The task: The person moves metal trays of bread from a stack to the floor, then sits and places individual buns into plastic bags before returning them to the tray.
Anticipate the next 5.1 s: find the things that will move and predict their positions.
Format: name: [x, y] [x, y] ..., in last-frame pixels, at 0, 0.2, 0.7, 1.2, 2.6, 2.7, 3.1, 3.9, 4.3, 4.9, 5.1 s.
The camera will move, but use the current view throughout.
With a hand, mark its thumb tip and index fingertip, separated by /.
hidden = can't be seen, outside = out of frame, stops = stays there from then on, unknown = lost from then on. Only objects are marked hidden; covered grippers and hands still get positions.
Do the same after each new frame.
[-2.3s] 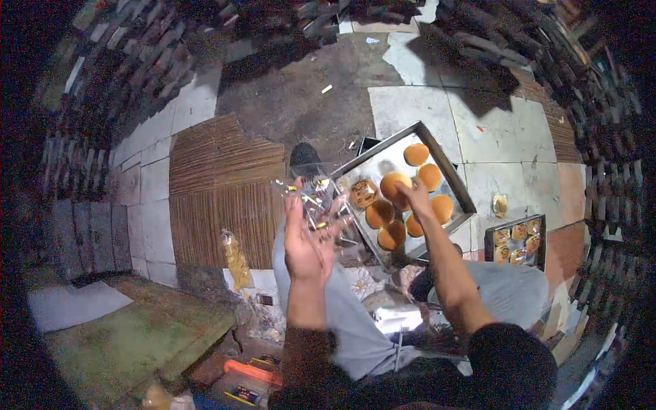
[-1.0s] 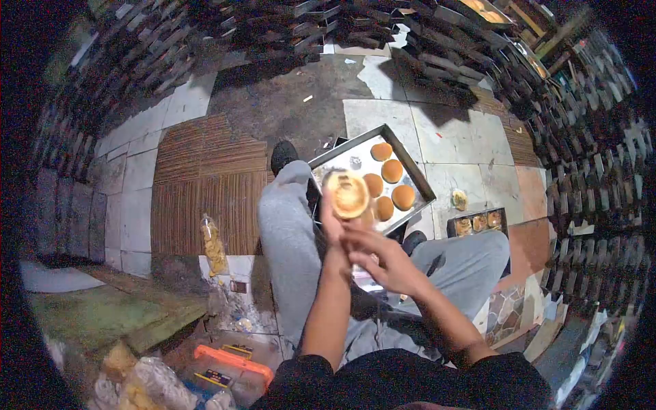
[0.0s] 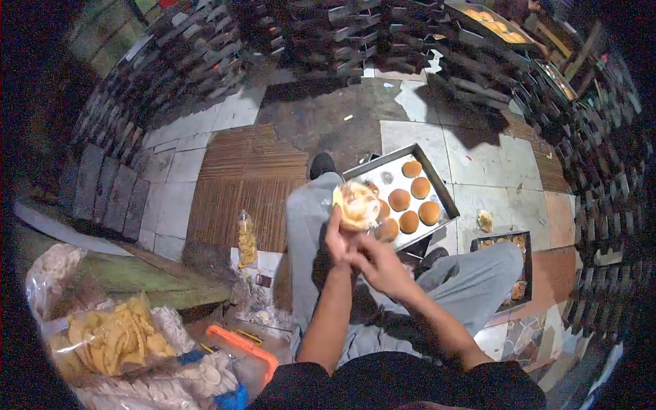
golden round bun: [357, 205] [324, 204] [340, 241] [357, 247] [389, 174] stops
clear printed plastic bag: [357, 203] [321, 201] [340, 241] [357, 244] [389, 174] stops
golden round bun: [399, 200] [399, 200] [399, 200] [399, 200] [399, 200] [399, 200] [399, 200] [399, 200] [398, 195] [400, 220] [385, 220]
clear printed plastic bag: hidden hidden hidden hidden hidden [383, 266] [405, 244] [391, 190] [340, 154] [348, 168] [354, 178]
left hand: [327, 207]/[345, 197] [296, 203]/[320, 190] [318, 234]/[314, 227] [325, 226]/[315, 224] [378, 280]/[378, 273] [383, 278]/[381, 267] [393, 235]/[396, 233] [399, 205]/[394, 188] [339, 146]/[339, 148] [337, 153]/[344, 154] [339, 161]/[350, 163]
right hand: [357, 260]/[358, 257] [376, 287]/[373, 279] [354, 229]/[355, 224] [374, 212]/[375, 212] [389, 256]/[388, 252] [393, 284]/[392, 275] [427, 252]/[428, 245] [379, 235]/[394, 193] [388, 196]/[395, 190] [416, 218]/[411, 212] [397, 233]/[398, 208]

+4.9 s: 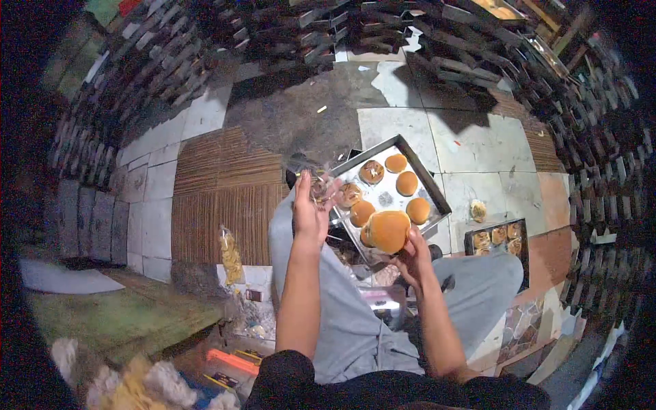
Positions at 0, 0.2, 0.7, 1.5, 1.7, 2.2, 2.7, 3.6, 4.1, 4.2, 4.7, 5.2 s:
golden round bun: [387, 232] [369, 250] [344, 221] [358, 232] [328, 222] [325, 240] [309, 277] [296, 269] [360, 240] [375, 224] [384, 197] [384, 197]
clear printed plastic bag: [321, 190] [328, 200] [341, 214] [357, 233] [328, 216] [329, 243] [310, 276] [296, 269] [360, 240] [375, 224] [384, 197] [384, 197]
left hand: [305, 176]/[314, 172] [308, 190]/[321, 186] [337, 231]/[345, 224] [319, 237]/[342, 217] [300, 242]/[326, 217] [283, 255]/[316, 232] [283, 284]/[277, 268] [268, 291]/[268, 298] [365, 264]/[363, 241] [367, 260]/[362, 240] [381, 293]/[375, 287] [388, 292]/[383, 280]
right hand: [404, 234]/[399, 225] [383, 277]/[382, 242] [355, 271]/[346, 243] [350, 314]/[353, 308] [359, 336]/[361, 326] [363, 303]/[367, 293] [323, 275]/[322, 273] [322, 262]/[323, 275] [374, 225]/[367, 225] [385, 212]/[380, 214] [376, 306]/[375, 294] [409, 296]/[408, 282]

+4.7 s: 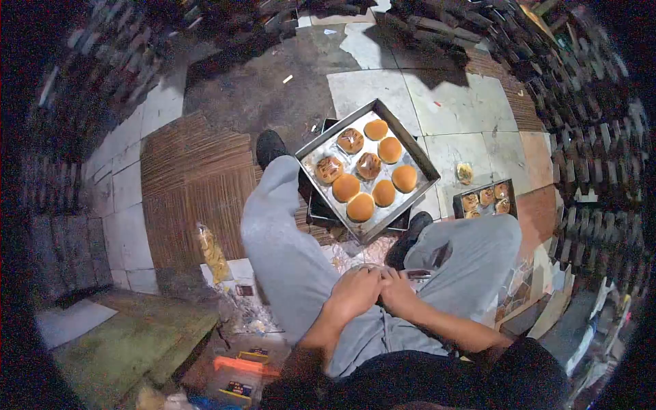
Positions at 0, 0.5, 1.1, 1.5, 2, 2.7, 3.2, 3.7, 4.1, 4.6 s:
golden round bun: [390, 150] [390, 150] [390, 150] [390, 147] [392, 171] [340, 192] [325, 198] [314, 261] [341, 265] [330, 254]
clear printed plastic bag: hidden [379, 268] [358, 206] [234, 206] [256, 196] [339, 176] [327, 185] [312, 241] [341, 251] [327, 240]
left hand: [386, 281]/[377, 274] [395, 281]/[388, 269] [403, 246]/[383, 215] [230, 185]/[239, 174] [241, 189]/[259, 168] [314, 216]/[322, 193] [290, 218]/[311, 194] [298, 301]/[289, 290] [289, 299]/[286, 296] [304, 294]/[302, 285]
right hand: [378, 291]/[375, 278] [420, 286]/[419, 272] [382, 287]/[394, 232] [376, 156]/[382, 149] [397, 159]/[398, 159] [362, 272]/[344, 245] [388, 320]/[381, 312] [342, 280]/[338, 273] [371, 268]/[369, 262] [378, 296]/[375, 285]

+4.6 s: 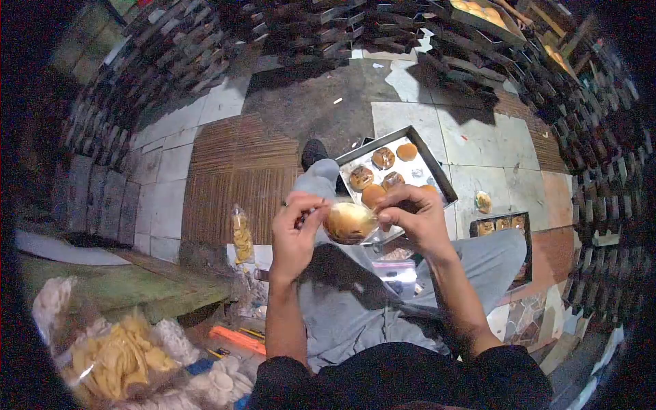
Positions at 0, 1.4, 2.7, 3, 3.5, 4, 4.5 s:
golden round bun: [350, 221] [351, 236] [413, 173] stops
clear printed plastic bag: [350, 221] [351, 232] [413, 173] stops
clear printed plastic bag: hidden hidden hidden hidden [407, 256] [371, 173] [323, 142]
left hand: [324, 211]/[324, 203] [312, 208]/[303, 211] [276, 283]/[271, 281] [316, 214]/[316, 203] [397, 248]/[398, 239] [362, 165]/[361, 163] [302, 134]/[318, 125]
right hand: [379, 215]/[378, 208] [366, 191]/[366, 196] [406, 221]/[409, 223] [389, 273]/[392, 269] [421, 265]/[419, 248] [366, 222]/[376, 187] [409, 174]/[423, 154]

